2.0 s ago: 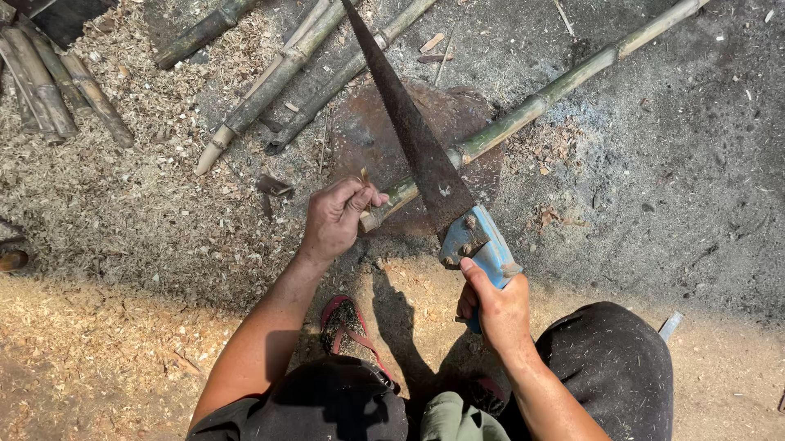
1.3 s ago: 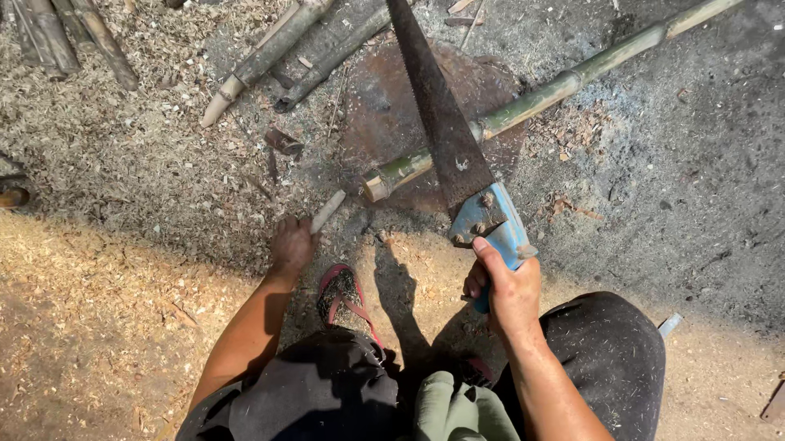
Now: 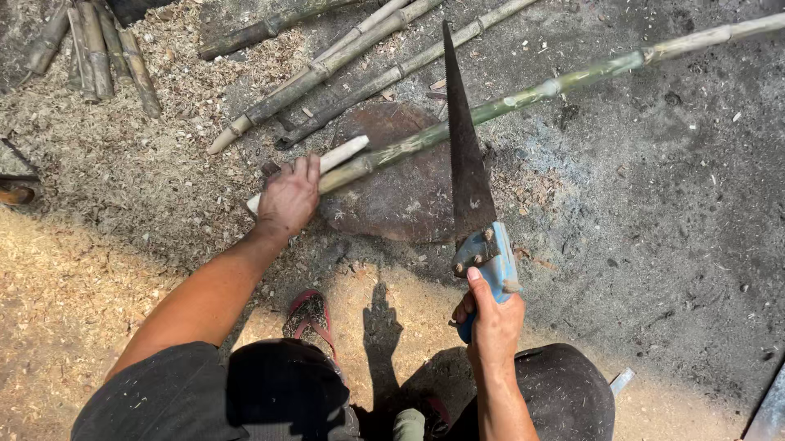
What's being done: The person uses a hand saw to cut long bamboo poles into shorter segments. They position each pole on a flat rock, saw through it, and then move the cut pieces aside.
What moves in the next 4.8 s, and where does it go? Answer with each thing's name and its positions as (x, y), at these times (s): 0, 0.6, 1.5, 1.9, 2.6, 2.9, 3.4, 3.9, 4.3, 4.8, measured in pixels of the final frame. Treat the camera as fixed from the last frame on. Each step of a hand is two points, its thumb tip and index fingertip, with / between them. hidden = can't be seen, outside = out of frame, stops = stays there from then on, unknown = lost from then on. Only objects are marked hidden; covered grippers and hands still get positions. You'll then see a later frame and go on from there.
blue-handled hand saw: (472, 196) (440, 191) (431, 183) (423, 183) (392, 181) (390, 210) (367, 234) (372, 155) (400, 221) (378, 179)
long green bamboo pole: (540, 92) (464, 124) (441, 127) (451, 119) (450, 122) (474, 104) (492, 114) (502, 90) (499, 90) (487, 93)
short white wooden stick: (309, 172) (314, 158) (308, 159) (308, 155) (312, 154) (304, 158) (309, 166) (297, 159) (304, 157) (305, 154)
left hand: (306, 183)/(308, 148) (347, 185)/(308, 141) (340, 185)/(303, 150) (337, 184)/(304, 144) (337, 182)/(309, 144) (332, 183)/(305, 147) (335, 188)/(309, 155) (358, 170)/(335, 148) (353, 168)/(334, 133) (357, 168)/(336, 153)
right hand: (475, 272)/(475, 273) (458, 270)/(464, 279) (451, 266)/(458, 266) (439, 266)/(447, 269) (413, 272)/(427, 278) (411, 309)/(426, 304) (377, 316)/(396, 293) (394, 244)/(410, 250) (420, 325)/(433, 308) (400, 280)/(417, 276)

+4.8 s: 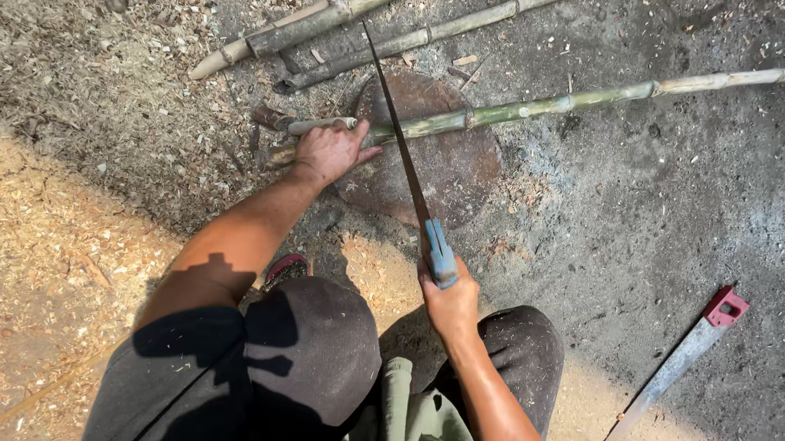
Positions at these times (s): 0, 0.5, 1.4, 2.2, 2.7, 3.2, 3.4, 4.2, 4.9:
blue-handled hand saw: (411, 172) (411, 161) (427, 242) (420, 225) (393, 165) (417, 241) (381, 153) (405, 198) (380, 161)
long green bamboo pole: (525, 110) (527, 112) (551, 99) (540, 105) (536, 120) (537, 96) (545, 79) (541, 86) (532, 91)
short white wooden stick: (323, 125) (321, 135) (318, 133) (318, 139) (319, 150) (320, 135) (313, 131) (317, 138) (316, 143)
left hand: (380, 153)/(355, 131) (377, 150)/(353, 135) (375, 151)/(359, 122) (376, 154)/(359, 124) (371, 158)/(354, 123) (360, 163)/(341, 146) (353, 165)/(336, 147) stops
right hand: (423, 275)/(436, 272) (424, 254)/(436, 256) (435, 323)/(455, 296) (439, 316)/(451, 292) (407, 242)/(421, 229) (434, 327)/(446, 301) (410, 266)/(428, 248) (437, 301)/(451, 278) (408, 251)/(423, 238)

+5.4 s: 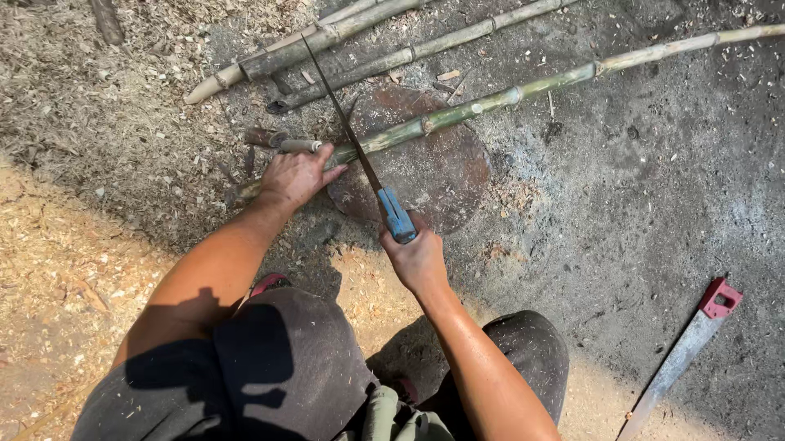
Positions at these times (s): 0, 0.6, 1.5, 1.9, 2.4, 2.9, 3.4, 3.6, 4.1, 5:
blue-handled hand saw: (361, 153) (369, 153) (365, 137) (411, 250) (406, 233) (398, 218) (399, 258) (362, 191) (387, 200) (410, 214)
long green bamboo pole: (509, 96) (504, 83) (495, 73) (516, 88) (510, 54) (501, 98) (492, 104) (524, 93) stops
short white wooden stick: (299, 145) (300, 124) (292, 109) (304, 119) (311, 91) (323, 92) stops
short green bamboo segment: hidden hidden hidden hidden hidden hidden hidden (305, 163) (301, 171) (304, 87)
left hand: (339, 163)/(322, 147) (338, 153)/(320, 139) (340, 151)/(322, 131) (339, 152)/(321, 131) (334, 127)/(322, 122) (341, 172)/(319, 148) (334, 171)/(316, 150) (324, 150)/(303, 134) (307, 131)/(311, 137) (375, 142)/(346, 81)
right hand: (388, 227)/(401, 214) (399, 254)/(409, 238) (386, 221)/(395, 211) (434, 341)/(448, 311) (440, 341)/(456, 316) (433, 318)/(448, 286) (420, 332)/(435, 297) (382, 252)/(400, 227) (427, 319)/(447, 290) (434, 318)/(446, 295)

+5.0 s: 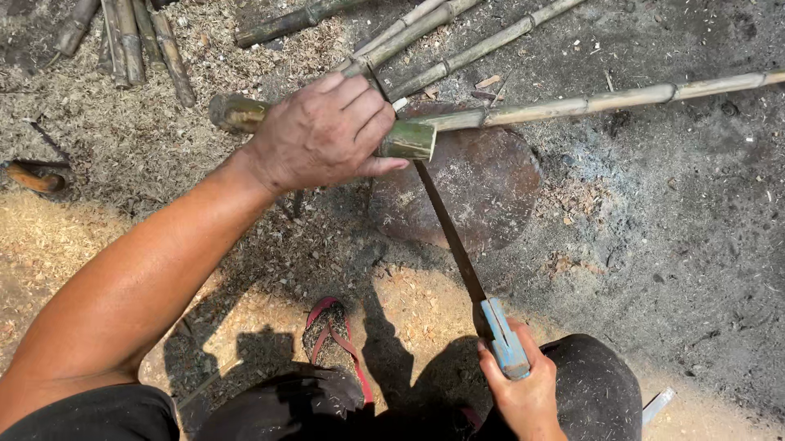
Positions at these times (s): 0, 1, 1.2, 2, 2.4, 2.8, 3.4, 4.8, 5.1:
blue-handled hand saw: (454, 239) (600, 223) (585, 229) stops
long green bamboo pole: (583, 105) (583, 105) (583, 105) (580, 83) (603, 126) (562, 145) stops
short green bamboo segment: (325, 127) (369, 255) (389, 260) (525, 273) (515, 272) (480, 266) (555, 236) (359, 139) (241, 42)
thin bamboo strip: hidden (375, 173) (385, 170) (514, 117) (474, 98) (416, 109) (272, 56) hidden hidden
left hand: (396, 170)/(365, 117) (381, 231)/(360, 217) (393, 238)/(371, 226) (331, 76)/(314, 112) (398, 129)/(380, 110) (420, 138)/(437, 172) (289, 106)/(301, 137) (357, 158)/(356, 144) (268, 82)/(230, 53)
right hand: (483, 352)/(497, 326) (535, 260)/(585, 244) (410, 288)/(444, 231) (503, 259)/(510, 245) (522, 253)/(492, 252) (493, 211)/(458, 234) (597, 189)/(556, 192) (470, 217)/(517, 197) (474, 220)/(520, 202)

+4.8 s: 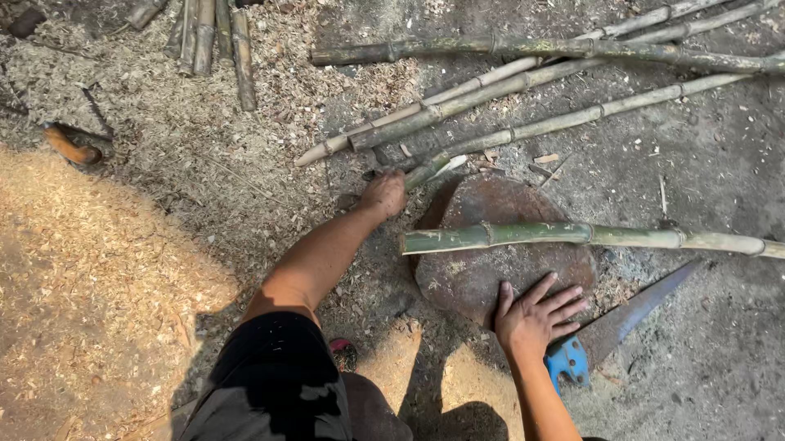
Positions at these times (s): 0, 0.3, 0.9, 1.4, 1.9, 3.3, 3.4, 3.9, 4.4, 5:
blue-handled hand saw: (617, 322) (617, 322) (617, 322) (617, 322) (617, 322) (617, 322) (617, 322) (617, 322) (617, 322) (693, 356)
long green bamboo pole: (591, 235) (591, 235) (591, 235) (654, 230) (610, 238) (555, 253) (562, 253) (561, 249) (620, 251) (634, 235)
short white wooden stick: (444, 168) (444, 168) (446, 158) (520, 246) (453, 254) (402, 269) (404, 269) (388, 262) (396, 263) (423, 271)
short green bamboo segment: (402, 183) (311, 71) (275, 73) (239, 75) (239, 75) hidden hidden hidden hidden hidden
left hand: (392, 194)/(393, 179) (323, 107)/(292, 72) (392, 184)/(388, 178) (425, 266)/(423, 219) (383, 267)/(370, 212) (432, 287)/(413, 233) (434, 285)/(410, 232) (437, 276)/(408, 230) (433, 280)/(407, 229) (432, 278)/(405, 223)
right hand: (501, 285)/(552, 274) (503, 289)/(553, 280) (497, 277)/(544, 266) (493, 284)/(538, 266) (511, 291)/(540, 269) (516, 271)/(519, 252) (515, 270)/(518, 253) (506, 263)/(509, 245) (607, 362)/(622, 369) (643, 439)/(655, 423)

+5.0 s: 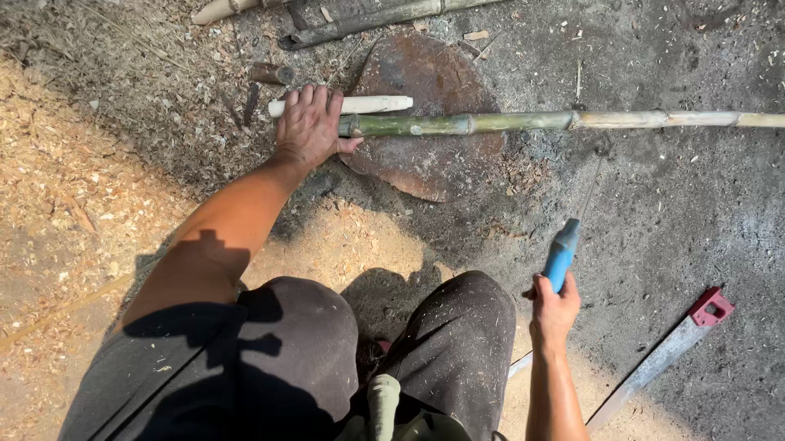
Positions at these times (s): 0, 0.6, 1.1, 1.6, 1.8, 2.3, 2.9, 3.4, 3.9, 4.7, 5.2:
blue-handled hand saw: (577, 220) (642, 208) (430, 167) (426, 158) (425, 203) (402, 175) (401, 211) (407, 225) (407, 200) (402, 220) (384, 134)
long green bamboo pole: (540, 121) (540, 108) (541, 113) (538, 106) (541, 124) (526, 100) (504, 91) (496, 90) (489, 69) (519, 58) (522, 42)
short white wooden stick: (342, 105) (336, 109) (338, 114) (336, 108) (340, 123) (307, 126) (297, 128) (294, 133) (294, 124) (294, 127) (328, 103)
left hand: (358, 162)/(328, 103) (356, 152)/(326, 101) (357, 154)/(326, 102) (357, 156)/(324, 112) (354, 158)/(325, 108) (332, 161)/(299, 126) (292, 152)/(296, 117) (289, 150)/(291, 115) (287, 148)/(287, 114) (287, 153)/(288, 112) (327, 140)/(318, 94)
right hand: (536, 286)/(545, 274) (529, 324)/(532, 328) (425, 258)/(429, 271) (418, 265)/(423, 282) (413, 280)/(421, 284) (411, 286)/(421, 288) (399, 313)/(418, 300) (397, 300)/(414, 286) (404, 297)/(423, 285) (395, 302)/(418, 290) (385, 229)/(412, 226)

